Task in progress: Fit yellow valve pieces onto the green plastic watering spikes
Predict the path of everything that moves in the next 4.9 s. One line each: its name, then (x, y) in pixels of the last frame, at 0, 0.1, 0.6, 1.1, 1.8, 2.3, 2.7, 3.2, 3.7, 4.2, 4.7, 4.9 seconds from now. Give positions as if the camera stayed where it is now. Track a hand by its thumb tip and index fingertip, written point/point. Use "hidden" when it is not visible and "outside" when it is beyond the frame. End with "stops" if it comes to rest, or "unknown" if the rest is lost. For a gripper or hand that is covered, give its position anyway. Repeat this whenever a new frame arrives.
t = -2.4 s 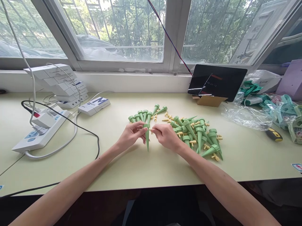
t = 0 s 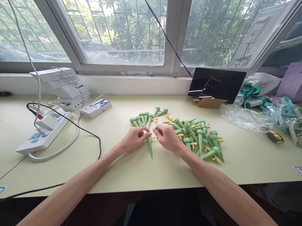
small yellow valve piece: hidden hidden (142, 127) (142, 129) (143, 129) (143, 130) (143, 127) (153, 120) hidden hidden hidden hidden
small yellow valve piece: (156, 120) (156, 120) (156, 120) (156, 120) (156, 120) (156, 120) (156, 120) (155, 120) (154, 120) (153, 120) (150, 113) (151, 114)
left hand: (151, 133)/(149, 136) (149, 131)/(148, 134) (146, 129)/(143, 135) (147, 129)/(143, 136) (147, 130)/(144, 136) (145, 130)/(142, 137) (142, 127)/(145, 128) (143, 127)/(145, 129) (146, 128)/(147, 129) (148, 130)/(147, 134) (150, 133)/(148, 136) (150, 134)/(147, 137)
right hand: (155, 130)/(156, 136) (155, 130)/(156, 136) (154, 130)/(155, 136) (153, 131)/(154, 137) (152, 132)/(153, 138) (152, 133)/(154, 139) (146, 131)/(148, 135) (156, 120)/(156, 122) (159, 121)/(157, 123) (159, 122)/(156, 124) (155, 117)/(153, 119) (150, 113)/(147, 116)

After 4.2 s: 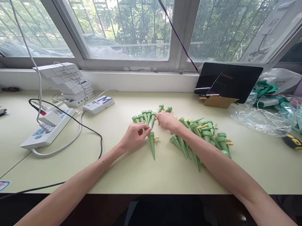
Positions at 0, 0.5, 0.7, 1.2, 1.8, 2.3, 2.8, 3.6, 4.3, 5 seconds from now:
green plastic watering spike: (152, 144) (152, 144) (152, 144) (152, 143) (151, 139) stops
small yellow valve piece: (156, 118) (153, 111) (154, 113) (157, 119) (160, 126) (161, 127) (160, 129) (157, 131) stops
left hand: (151, 129)/(150, 133) (152, 132)/(150, 135) (153, 133)/(150, 136) (153, 132)/(151, 135) (152, 128)/(149, 130) (152, 130)/(147, 131) (151, 129)/(147, 130) (155, 137)/(152, 132) stops
right hand: (163, 120)/(160, 123) (158, 115)/(156, 117) (153, 111)/(150, 115) (159, 120)/(157, 122) (163, 126)/(159, 128) (164, 127)/(160, 129) (163, 127)/(161, 131) (159, 131)/(158, 135) (157, 132)/(157, 136) (158, 131)/(157, 134)

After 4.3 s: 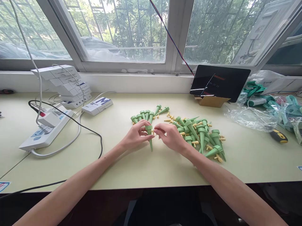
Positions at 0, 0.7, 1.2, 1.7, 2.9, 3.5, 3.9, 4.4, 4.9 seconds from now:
right hand: (155, 130)/(155, 135) (156, 129)/(155, 132) (156, 130)/(155, 131) (156, 130)/(155, 132) (154, 130)/(158, 135) (155, 128)/(160, 137) (155, 129)/(161, 138) (155, 129)/(156, 132) (155, 128)/(157, 135)

